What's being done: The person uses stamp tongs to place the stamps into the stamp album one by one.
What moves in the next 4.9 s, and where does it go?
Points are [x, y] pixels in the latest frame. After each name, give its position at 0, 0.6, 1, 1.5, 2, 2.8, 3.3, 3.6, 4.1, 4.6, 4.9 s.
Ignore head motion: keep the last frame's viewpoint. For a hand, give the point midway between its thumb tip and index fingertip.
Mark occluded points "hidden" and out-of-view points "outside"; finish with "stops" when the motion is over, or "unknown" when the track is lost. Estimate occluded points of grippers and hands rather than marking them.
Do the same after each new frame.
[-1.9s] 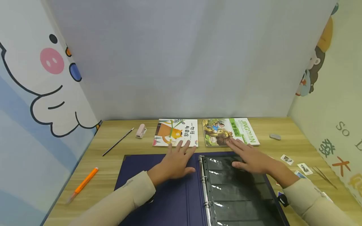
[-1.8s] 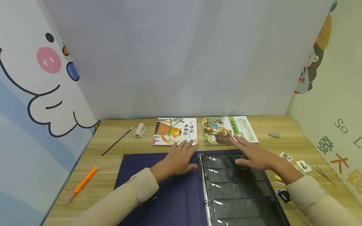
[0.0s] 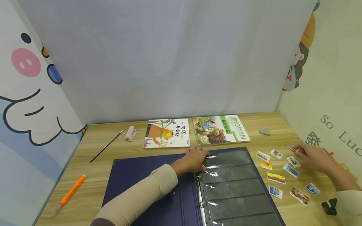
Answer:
metal stamp tongs: [291, 149] [274, 152] [271, 154] [239, 139] [218, 153] [236, 143] [277, 148] [284, 152] [282, 151] [279, 147] [258, 139]
white and green rectangular stamp: [263, 156] [263, 156] [263, 155] [232, 143] [214, 159] [213, 162] stops
small white stamp with dark picture: [277, 153] [277, 153] [277, 153] [277, 153] [277, 153] [277, 153] [277, 153] [277, 153] [274, 155] [271, 151] [251, 144]
right hand: [285, 150] [266, 151] [265, 150] [236, 137] [215, 149] [233, 141] [271, 145] [278, 149] [276, 149] [273, 145] [255, 138]

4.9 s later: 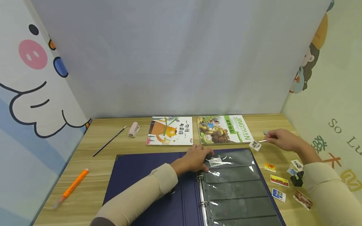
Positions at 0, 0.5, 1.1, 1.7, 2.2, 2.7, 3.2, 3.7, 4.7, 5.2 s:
metal stamp tongs: [263, 141] [237, 145] [239, 140] [237, 151] [238, 155] [236, 151] [222, 153] [221, 156] [265, 156] [278, 162]
small white stamp with dark picture: [255, 145] [232, 150] [233, 145] [233, 159] [234, 162] stops
left hand: [208, 159] [208, 159] [208, 159] [208, 160] [208, 159] [208, 160] [208, 160] [208, 159] [209, 170] [210, 175]
right hand: [259, 139] [234, 141] [236, 137] [234, 147] [234, 149] [231, 146] [219, 147] [218, 150] [260, 152] [271, 158]

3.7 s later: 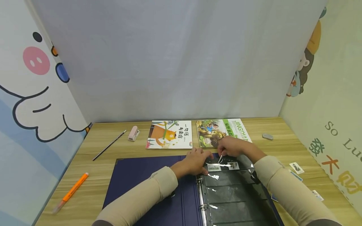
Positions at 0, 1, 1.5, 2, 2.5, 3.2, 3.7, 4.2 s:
metal stamp tongs: [221, 159] [264, 158] [277, 165] [277, 163] [251, 154] [224, 166] [223, 172] [255, 159]
small yellow and orange stamp: [268, 169] [268, 169] [268, 169] [270, 169] [244, 158] [220, 175] [220, 181] [220, 181]
left hand: [207, 162] [208, 173] [209, 178] stops
right hand: [217, 153] [258, 154] [270, 161] [271, 159] [247, 150] [222, 161] [222, 166] [251, 155]

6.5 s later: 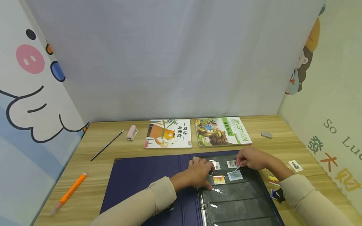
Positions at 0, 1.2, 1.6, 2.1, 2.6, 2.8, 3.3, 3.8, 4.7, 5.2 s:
metal stamp tongs: [238, 168] [295, 158] [308, 164] [300, 161] [299, 163] [290, 160] [242, 165] [225, 183] [275, 169] [279, 169]
white stamp with gray-green picture: [295, 166] [295, 166] [295, 166] [295, 166] [290, 165] [281, 163] [236, 172] [223, 193] stops
left hand: [209, 176] [213, 191] stops
right hand: [234, 162] [288, 156] [303, 161] [297, 158] [294, 160] [284, 157] [240, 159] [224, 175] [268, 164] [273, 165]

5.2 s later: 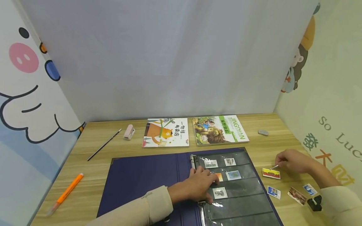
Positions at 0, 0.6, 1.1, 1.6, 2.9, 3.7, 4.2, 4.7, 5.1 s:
metal stamp tongs: [275, 166] [241, 173] [244, 182] [271, 176] [234, 180] [232, 197] [282, 176] [283, 178] [284, 179]
long yellow and red stamp: [271, 173] [238, 181] [242, 190] stops
dark blue stamp with white border: [274, 192] [274, 192] [274, 192] [274, 192] [231, 187] [229, 211] stops
long brown stamp: [297, 196] [297, 196] [297, 196] [297, 196] [297, 196] [297, 196] [297, 196] [297, 196] [276, 186]
left hand: [211, 189] [211, 188] [211, 188] [216, 195] [217, 206] stops
right hand: [270, 162] [238, 166] [240, 174] [264, 171] [232, 174] [230, 187] [276, 172] unknown

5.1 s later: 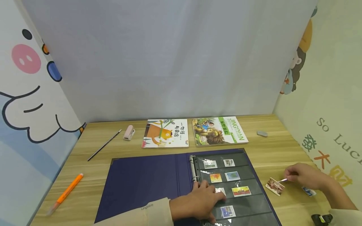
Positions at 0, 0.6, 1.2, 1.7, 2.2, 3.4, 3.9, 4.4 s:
metal stamp tongs: [283, 180] [259, 168] [245, 186] [245, 190] [249, 185] [288, 174] [314, 183] hidden
long brown stamp: [275, 186] [256, 173] [246, 189] [246, 195] [247, 198] [248, 204] stops
left hand: [217, 206] [217, 205] [217, 205] [217, 206] [217, 206] [220, 214] [223, 222] [225, 221]
right hand: [278, 175] [253, 164] [241, 177] [241, 181] [245, 179] [282, 170] [308, 178] unknown

